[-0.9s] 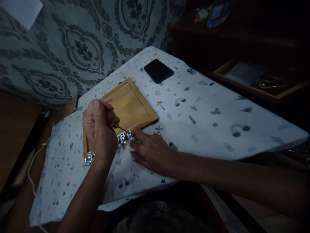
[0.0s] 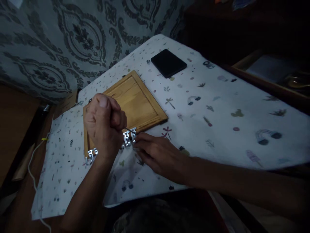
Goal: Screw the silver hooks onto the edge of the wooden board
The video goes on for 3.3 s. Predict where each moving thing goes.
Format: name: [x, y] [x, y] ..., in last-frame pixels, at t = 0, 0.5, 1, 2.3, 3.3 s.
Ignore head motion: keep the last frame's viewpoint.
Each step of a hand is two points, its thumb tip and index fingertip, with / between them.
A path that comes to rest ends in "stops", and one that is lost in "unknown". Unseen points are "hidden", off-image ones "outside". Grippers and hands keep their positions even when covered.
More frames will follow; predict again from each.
left hand: [112, 89]/[115, 110] [107, 95]/[106, 103] [112, 92]/[112, 103] [115, 88]/[118, 103] [108, 90]/[110, 103]

